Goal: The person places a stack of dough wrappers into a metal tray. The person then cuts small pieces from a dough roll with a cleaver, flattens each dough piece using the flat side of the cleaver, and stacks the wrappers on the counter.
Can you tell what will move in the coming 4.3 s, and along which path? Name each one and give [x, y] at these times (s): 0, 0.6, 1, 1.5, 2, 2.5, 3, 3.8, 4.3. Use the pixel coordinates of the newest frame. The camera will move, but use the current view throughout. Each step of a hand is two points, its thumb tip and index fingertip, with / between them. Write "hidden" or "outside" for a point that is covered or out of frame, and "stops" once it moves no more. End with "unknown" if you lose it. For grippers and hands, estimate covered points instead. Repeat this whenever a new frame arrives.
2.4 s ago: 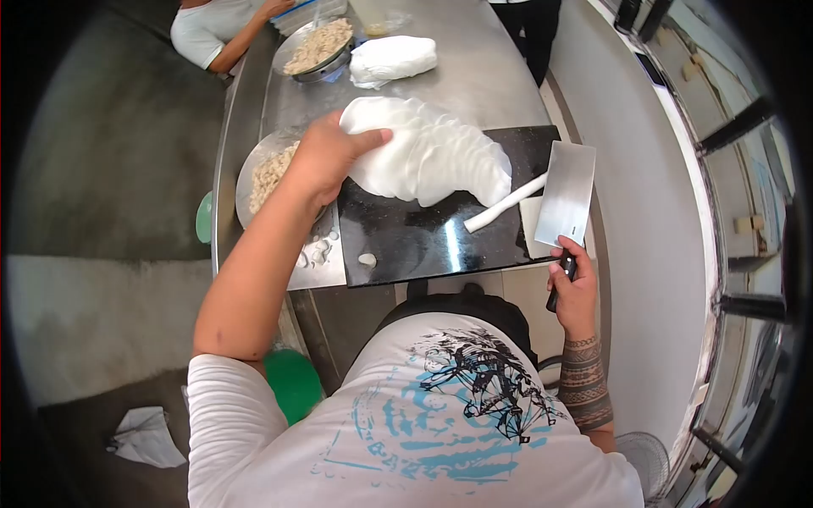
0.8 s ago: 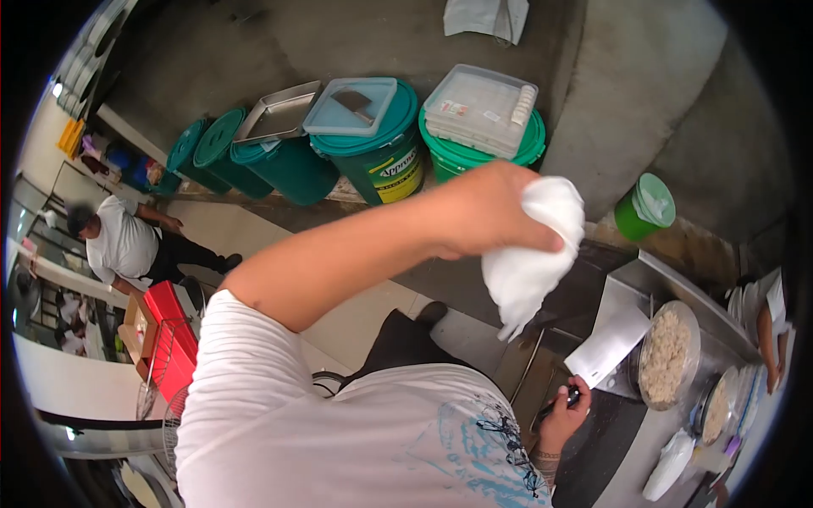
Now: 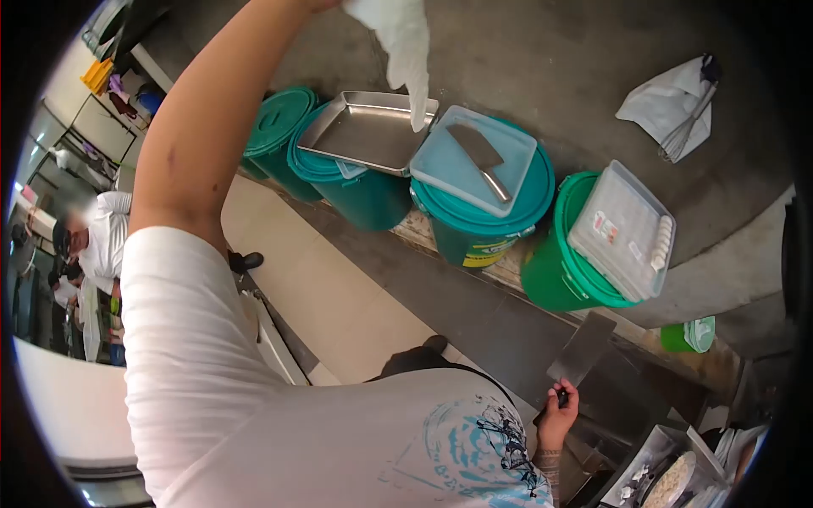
stack of white dough wrappers: [401, 44] [358, 140] [358, 140] [358, 140] hidden hidden hidden hidden hidden
steel cleaver with black handle: [579, 354] [554, 361] [524, 408] [546, 420] outside outside outside [560, 478] [579, 489]
small white dough piece: [602, 424] [602, 424] [602, 424] [602, 424] [588, 399] [589, 460] hidden hidden outside
left hand: outside [313, 272]/[299, 268] [425, 333]/[422, 321] [496, 327]/[499, 319] [590, 401]/[600, 405] [587, 452]/[589, 458] [575, 483]/[603, 482] [566, 484]/[583, 497] [588, 491]/[603, 506]
right hand: [551, 391]/[561, 381] [537, 406]/[543, 397] [521, 438]/[523, 432] [515, 463]/[544, 447] outside outside outside [536, 486]/[539, 484] [557, 494]/[557, 500]

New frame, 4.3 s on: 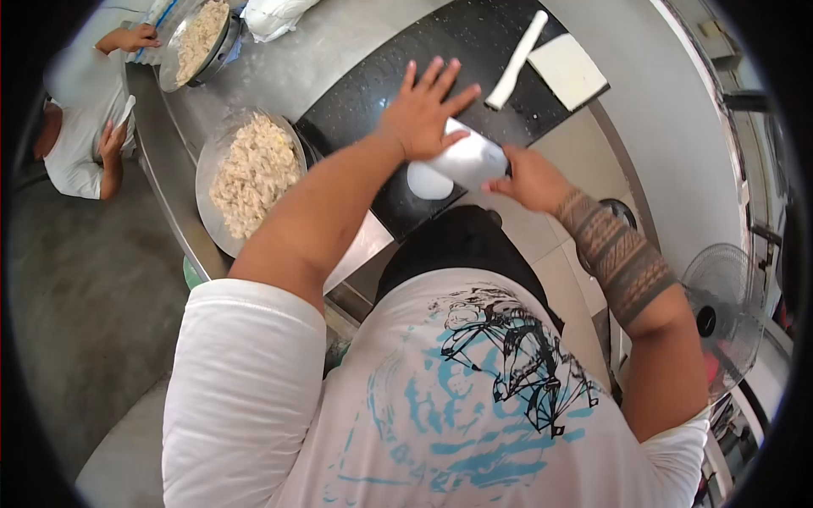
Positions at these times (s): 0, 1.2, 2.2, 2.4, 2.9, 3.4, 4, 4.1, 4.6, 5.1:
steel cleaver with black handle: [467, 157] [480, 163] [499, 137] [495, 209] [462, 185] [483, 185] [448, 97] [442, 109] [562, 135] [555, 213]
small white dough piece: [429, 180] [429, 180] [429, 180] [447, 179] [464, 171] [347, 114] stops
small white dough piece: hidden hidden hidden hidden hidden hidden hidden [432, 117] [383, 185] hidden
left hand: [466, 136]/[478, 87] [487, 158]/[520, 111] [490, 85]/[488, 64] [464, 144]/[453, 142] [453, 133]/[455, 121] [326, 73]/[329, 58] [442, 116]/[429, 104] [437, 121]/[425, 110] [380, 188]/[376, 175] [470, 190]/[468, 149]
right hand: [487, 193]/[502, 167] [486, 205]/[504, 183] [511, 182]/[529, 171] [521, 248]/[537, 234] [470, 217]/[489, 203] [501, 233]/[512, 220] [512, 140]/[519, 131] [507, 146]/[508, 139] [564, 166]/[557, 172] [552, 248]/[549, 254]

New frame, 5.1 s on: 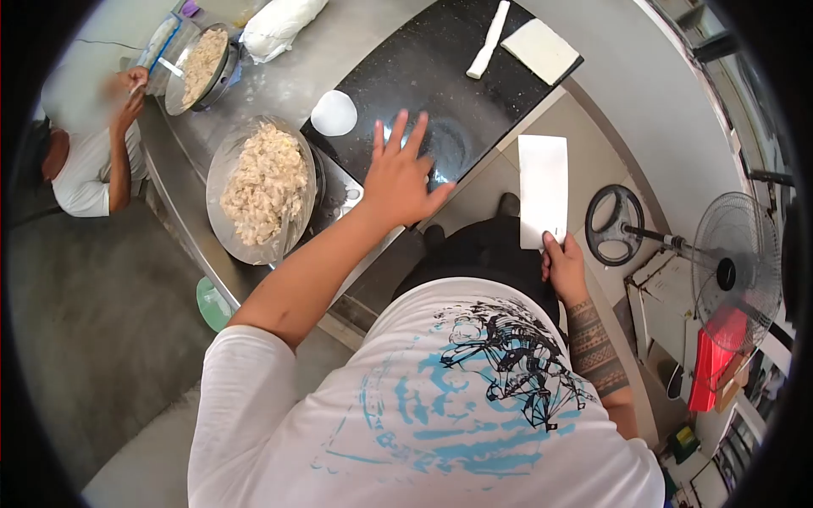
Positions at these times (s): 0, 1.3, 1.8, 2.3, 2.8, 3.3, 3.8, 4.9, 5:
steel cleaver with black handle: [544, 197] [460, 177] [465, 162] [473, 163] [468, 160] [464, 175] [475, 206] [484, 122] [479, 84]
small white dough piece: hidden [408, 180] [408, 180] [408, 180] [408, 180] [408, 180] [409, 179] [298, 122] [298, 122]
left hand: [450, 182]/[443, 143] [459, 159]/[468, 108] [466, 155]/[482, 103] [474, 147]/[491, 97] [470, 147]/[486, 98] [472, 156]/[493, 109] [427, 152]/[413, 156] [358, 101]/[346, 87] [407, 107]/[389, 91]
right hand: [546, 232]/[545, 240] [474, 200]/[481, 178] [477, 194]/[486, 175] [481, 187]/[494, 171] [477, 186]/[488, 167] [474, 205]/[482, 187] [509, 230]/[517, 215] [505, 176]/[512, 167] [509, 142]/[517, 127]

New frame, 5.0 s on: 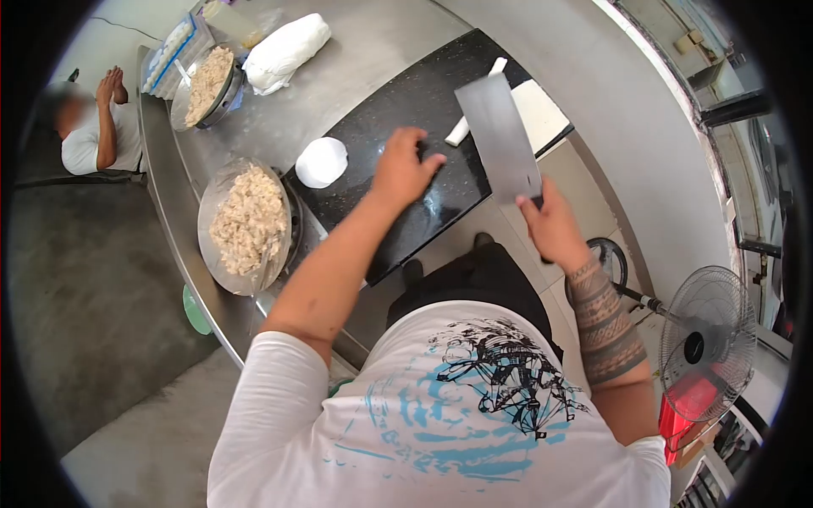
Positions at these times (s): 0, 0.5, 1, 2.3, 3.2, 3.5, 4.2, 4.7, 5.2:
steel cleaver with black handle: [500, 142] [466, 118] [547, 183] [455, 229] [451, 234] [471, 212] [468, 190] [477, 196] [505, 196]
small white dough piece: hidden [455, 129] [414, 228] [424, 220] [424, 220] [424, 220] [424, 220] [424, 220] [422, 208]
left hand: [432, 151]/[418, 133] [457, 136]/[450, 125] [410, 230]/[412, 222] [454, 198]/[456, 149] [459, 226]/[479, 181] [472, 198]/[490, 156] [472, 184]/[495, 140] [477, 167]/[482, 130] [415, 198]/[418, 184]
right hand: [519, 198]/[526, 185] [516, 147]/[519, 141] [545, 211]/[541, 219] [470, 266]/[479, 253] [464, 259]/[478, 241] [475, 237]/[493, 217] [473, 222]/[489, 206] [489, 224]/[503, 210] [513, 235]/[526, 226]

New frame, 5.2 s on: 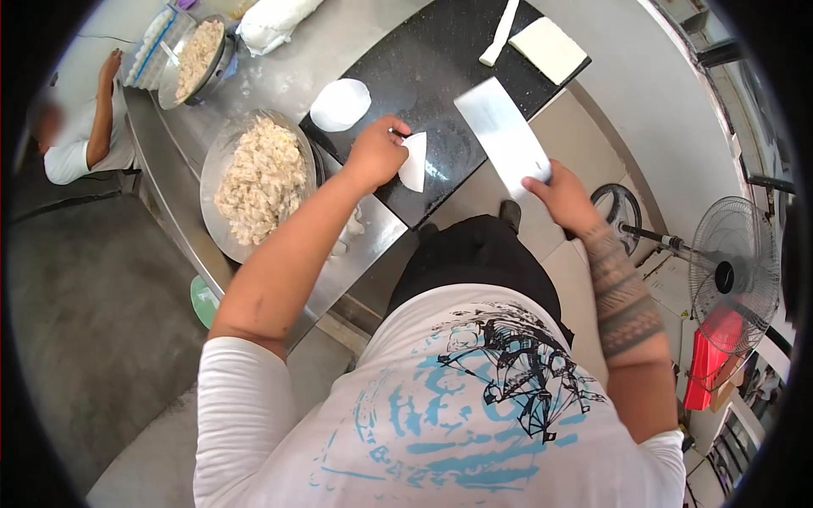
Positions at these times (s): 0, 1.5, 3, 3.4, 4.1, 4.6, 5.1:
steel cleaver with black handle: [506, 140] [459, 46] [467, 166] [471, 209] [476, 173] [475, 176] [479, 196]
small white dough piece: [413, 161] [336, 78] stops
small white dough piece: hidden [437, 43] [414, 163] stops
left hand: [404, 152]/[406, 136] [436, 69]/[424, 58] [431, 123]/[403, 74] [473, 195]/[484, 139] [478, 166]/[498, 115] [478, 163]/[503, 112] [486, 179]/[515, 131]
right hand: [521, 182]/[534, 173] [515, 69]/[521, 66] [495, 211]/[502, 190] [484, 236]/[491, 210] [487, 204]/[501, 182] [483, 205]/[493, 184] [486, 221]/[498, 198]

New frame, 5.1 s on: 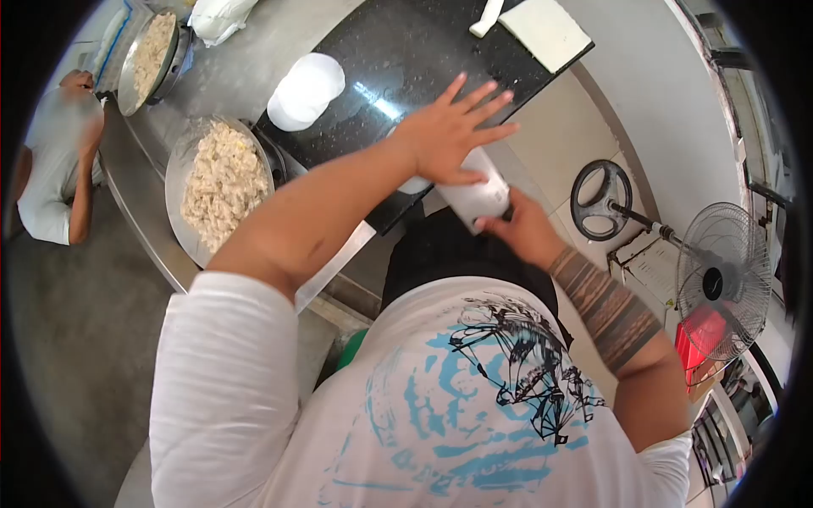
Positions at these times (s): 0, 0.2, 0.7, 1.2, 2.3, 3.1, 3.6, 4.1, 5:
steel cleaver with black handle: [474, 189] [482, 137] [467, 149] [506, 159] [522, 95] [427, 27] [552, 120] [569, 205] [473, 194]
small white dough piece: [413, 182] [413, 182] [413, 182] [414, 164] [340, 61] stops
small white dough piece: hidden hidden hidden hidden hidden [374, 64] [412, 174] hidden hidden
left hand: [482, 173]/[516, 123] [482, 128]/[508, 77] [471, 120]/[492, 73] [414, 134]/[405, 126] [410, 72]/[388, 48] [381, 75]/[370, 62] [409, 180]/[409, 172] [487, 168]/[485, 105] [476, 182]/[491, 120]
right hand: [480, 216]/[492, 190] [488, 179]/[503, 155] [480, 176]/[492, 153] [536, 204]/[547, 185] [532, 160]/[534, 142] [500, 69]/[510, 64] [553, 156]/[549, 163] [562, 244]/[561, 244] [491, 224]/[491, 196]

